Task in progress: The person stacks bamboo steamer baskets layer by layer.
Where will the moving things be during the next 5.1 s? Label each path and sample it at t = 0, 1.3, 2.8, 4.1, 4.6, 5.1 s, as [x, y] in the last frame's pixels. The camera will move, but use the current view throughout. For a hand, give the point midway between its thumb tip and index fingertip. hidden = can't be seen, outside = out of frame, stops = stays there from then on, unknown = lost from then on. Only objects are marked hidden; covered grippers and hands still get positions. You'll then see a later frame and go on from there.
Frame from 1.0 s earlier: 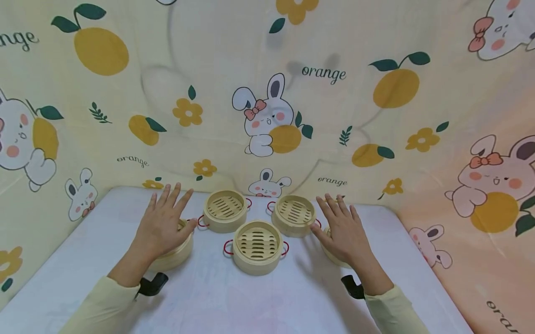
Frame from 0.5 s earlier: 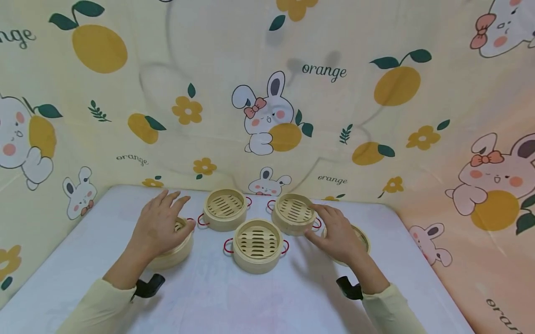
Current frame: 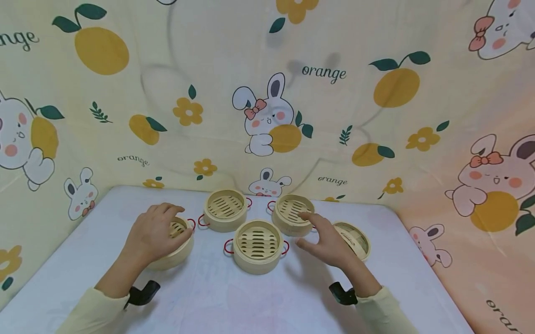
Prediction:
left hand: [192, 220] [181, 238] [176, 250] [177, 253] [179, 251] [184, 246]
right hand: [303, 227] [286, 239] [282, 241] stops

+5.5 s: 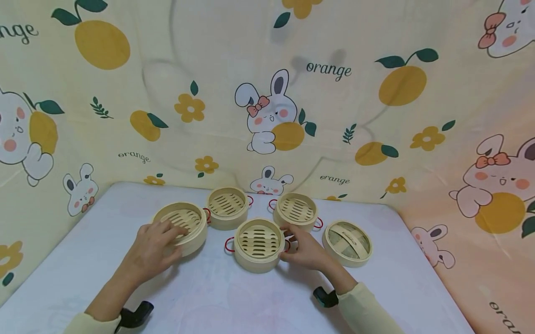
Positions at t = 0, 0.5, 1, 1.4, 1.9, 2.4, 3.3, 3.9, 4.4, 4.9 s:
bamboo steamer basket with red handles: [180, 228] [185, 223] [193, 219] [202, 217] [216, 218] [229, 219] [248, 226] [254, 228] [259, 230] [260, 232]
left hand: [189, 242] [193, 238] [199, 237] [208, 236] [219, 237] [231, 238] [249, 245] [255, 246] [260, 248] [261, 249]

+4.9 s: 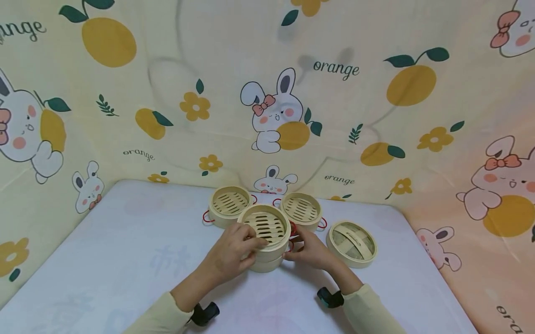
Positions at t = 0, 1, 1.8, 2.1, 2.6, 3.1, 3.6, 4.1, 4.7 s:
left hand: [266, 249] [267, 248] [249, 243] [244, 239] [240, 234] [237, 230] [235, 223] [237, 219] [237, 216]
right hand: [287, 240] [288, 238] [285, 230] stops

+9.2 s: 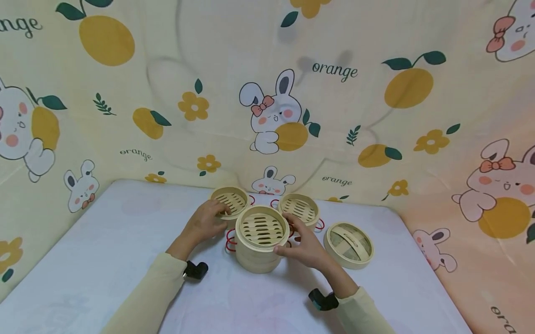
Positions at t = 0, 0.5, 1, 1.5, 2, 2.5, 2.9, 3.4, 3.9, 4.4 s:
bamboo steamer basket with red handles: [229, 206] [230, 204] [230, 201] [228, 199] [225, 193] [225, 190] [228, 189] [235, 191] [239, 194] [245, 197]
left hand: [232, 219] [234, 217] [234, 214] [231, 211] [228, 207] [227, 206] [231, 206] [236, 210] [239, 213] [245, 217]

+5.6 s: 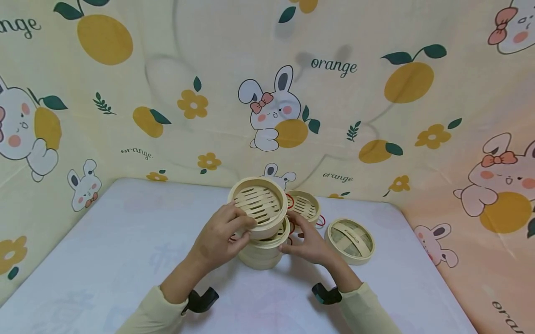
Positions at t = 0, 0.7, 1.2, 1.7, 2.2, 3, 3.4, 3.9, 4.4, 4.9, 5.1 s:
bamboo steamer basket with red handles: [257, 207] [262, 213] [262, 215] [263, 216] stops
left hand: [256, 228] [260, 233] [261, 234] [262, 234] [264, 234] [265, 234] [265, 234] [266, 234] [267, 234] [265, 233] [258, 225]
right hand: [285, 228] [285, 229] [285, 228] [286, 229] [286, 229] [286, 228] [286, 228] [286, 228] [286, 228] [292, 226] [302, 224]

